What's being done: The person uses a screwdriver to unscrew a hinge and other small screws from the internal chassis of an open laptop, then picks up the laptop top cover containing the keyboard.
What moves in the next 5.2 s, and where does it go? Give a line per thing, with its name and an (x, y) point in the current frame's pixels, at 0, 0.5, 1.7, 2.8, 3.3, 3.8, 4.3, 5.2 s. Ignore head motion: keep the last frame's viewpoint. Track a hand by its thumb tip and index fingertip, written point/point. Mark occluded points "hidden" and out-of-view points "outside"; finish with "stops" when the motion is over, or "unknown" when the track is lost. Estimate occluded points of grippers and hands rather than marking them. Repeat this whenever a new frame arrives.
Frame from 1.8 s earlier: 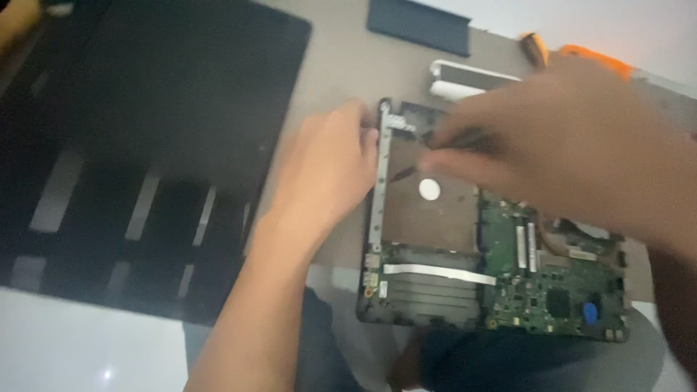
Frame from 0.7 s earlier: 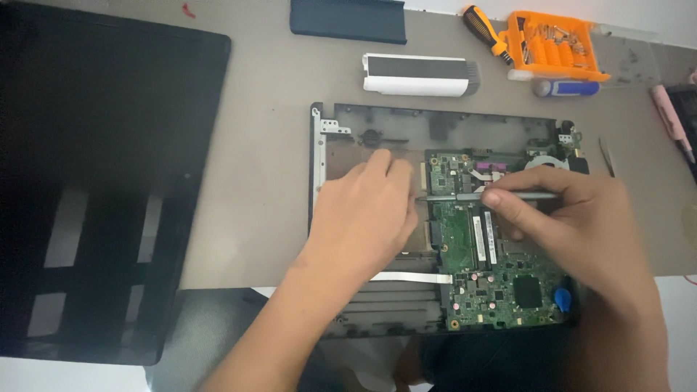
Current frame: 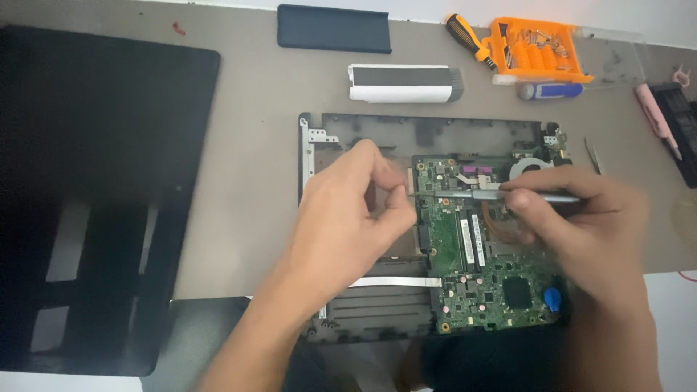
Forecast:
silver precision screwdriver: (495, 196) (504, 196) (506, 195) (512, 190) (486, 176) (322, 117) (316, 116) (287, 103)
tiny dark screw: (411, 194) (426, 190) (428, 172) (424, 173) (344, 158) (268, 144) (267, 149) (261, 151)
left hand: (395, 201)/(383, 200) (416, 197)/(405, 201) (421, 180)/(417, 186) (408, 168)/(421, 177) (258, 117)/(266, 113) (242, 149)/(252, 156) (233, 153)/(245, 158) (221, 156)/(242, 156)
right hand: (512, 191)/(511, 190) (520, 190)/(517, 189) (516, 198)/(527, 186) (522, 198)/(526, 182) (489, 190)/(491, 173) (327, 129)/(326, 113) (321, 126)/(323, 116) (293, 108)/(295, 89)

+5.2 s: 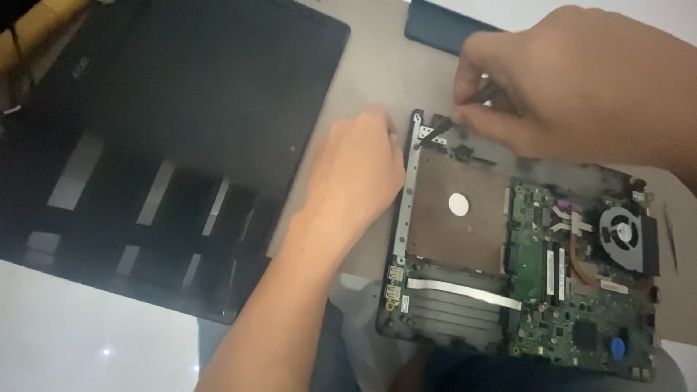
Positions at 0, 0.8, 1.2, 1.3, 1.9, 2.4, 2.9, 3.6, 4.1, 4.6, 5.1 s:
silver precision screwdriver: (466, 108) (464, 116) (597, 109) (601, 134) (619, 244) (654, 246) (638, 240) (643, 240) (652, 242) (534, 228) (467, 211)
tiny dark screw: (417, 146) (416, 150) hidden hidden hidden hidden hidden hidden hidden hidden (420, 132)
tiny dark screw: hidden hidden hidden hidden hidden (592, 197) (576, 202) (571, 200) (555, 203) (441, 225) (393, 218)
left hand: (378, 141)/(387, 146) (380, 144)/(388, 148) (440, 151)/(434, 154) (475, 205)/(468, 195) (502, 222)/(494, 220) (588, 193)/(580, 207) (570, 192)/(566, 209) (570, 194)/(559, 203) (575, 202)/(571, 202) (418, 121)/(399, 137) (407, 115)/(388, 132)
right hand: (475, 114)/(479, 96) (456, 120)/(517, 119) (583, 105)/(610, 142) (628, 171)/(611, 179) (638, 246)/(630, 246) (678, 248)/(649, 254) (669, 242)/(643, 257) (672, 246)/(651, 248) (664, 254)/(675, 239) (546, 247)/(536, 220) (481, 229)/(467, 204)

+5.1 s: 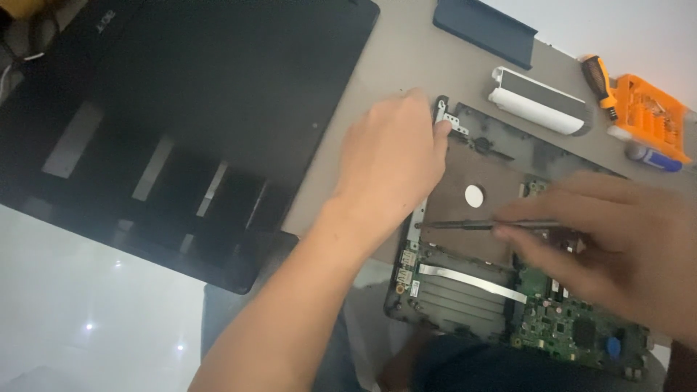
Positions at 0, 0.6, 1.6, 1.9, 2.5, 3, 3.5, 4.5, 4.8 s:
silver precision screwdriver: (495, 225) (479, 221) (471, 219) (499, 217) (498, 222) (498, 223) (495, 219) (501, 218) (501, 230)
tiny dark screw: (418, 224) (420, 228) (432, 231) (432, 229) (434, 233) stops
left hand: (441, 123)/(419, 138) (439, 123)/(420, 136) (431, 131)/(420, 138) (427, 130)/(417, 137) (432, 132)/(420, 139) stops
right hand: (509, 244)/(496, 218) (474, 230)/(507, 228) (471, 209)/(571, 220) (473, 239)/(532, 218) (490, 235)/(541, 226) (478, 241)/(571, 245) (472, 248)/(538, 226) (483, 229)/(534, 229) (502, 246)/(512, 228)

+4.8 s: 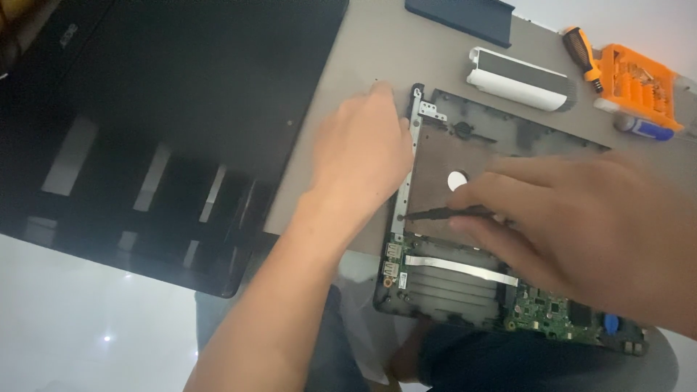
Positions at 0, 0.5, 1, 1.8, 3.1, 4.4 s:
silver precision screwdriver: (463, 212) (460, 209) (439, 205) (460, 194) hidden (583, 232)
left hand: (395, 120)/(386, 125) (400, 122)/(391, 127) (397, 121)/(387, 126) (394, 121)/(389, 125) (426, 134)/(412, 133) (435, 188)/(437, 201)
right hand: (463, 228)/(474, 209) (456, 222)/(471, 205) (442, 188)/(535, 207) (437, 225)/(483, 188) (484, 218)/(541, 238) (596, 244)/(578, 224)

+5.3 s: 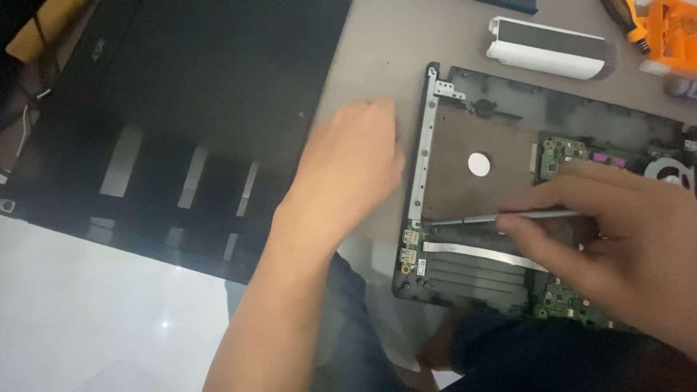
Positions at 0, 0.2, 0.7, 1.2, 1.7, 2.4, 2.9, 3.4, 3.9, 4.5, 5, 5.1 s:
silver precision screwdriver: (506, 218) (476, 217) (428, 222) (435, 219) (442, 215) (433, 221) (430, 219) hidden hidden hidden (436, 217) (421, 221)
left hand: (370, 147)/(376, 154) (392, 143)/(379, 144) (392, 142)/(378, 150) (383, 140)/(376, 152) (383, 139)/(374, 152) (381, 137)/(375, 155) (383, 136)/(375, 151) (384, 139)/(374, 146) (376, 135)/(375, 148) (371, 137)/(370, 153) (376, 139)/(373, 145) (359, 144)/(373, 153)
right hand: (508, 226)/(515, 216) (476, 233)/(488, 216) (450, 214)/(527, 222) (427, 231)/(546, 211) (444, 223)/(538, 213) (445, 246)/(546, 222) (447, 208)/(531, 221) (427, 266)/(419, 165) (454, 234)/(413, 177) (502, 205)/(424, 199) (471, 222)/(410, 166) (483, 183)/(410, 193)

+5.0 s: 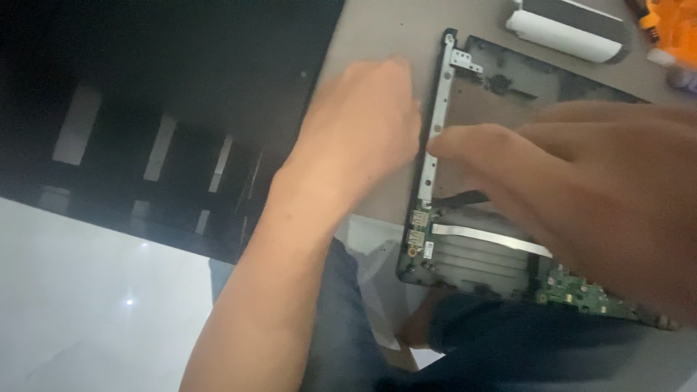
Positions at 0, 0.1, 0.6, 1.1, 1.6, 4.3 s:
left hand: (396, 107)/(390, 115) (376, 111)/(390, 124) (372, 115)/(384, 130) (374, 111)/(385, 126) (379, 114)/(392, 116) (468, 120)/(458, 125)
right hand: (504, 205)/(441, 139) (530, 161)/(445, 169) (438, 163)/(483, 204) (496, 241)/(447, 185) (492, 229)/(456, 168) unknown

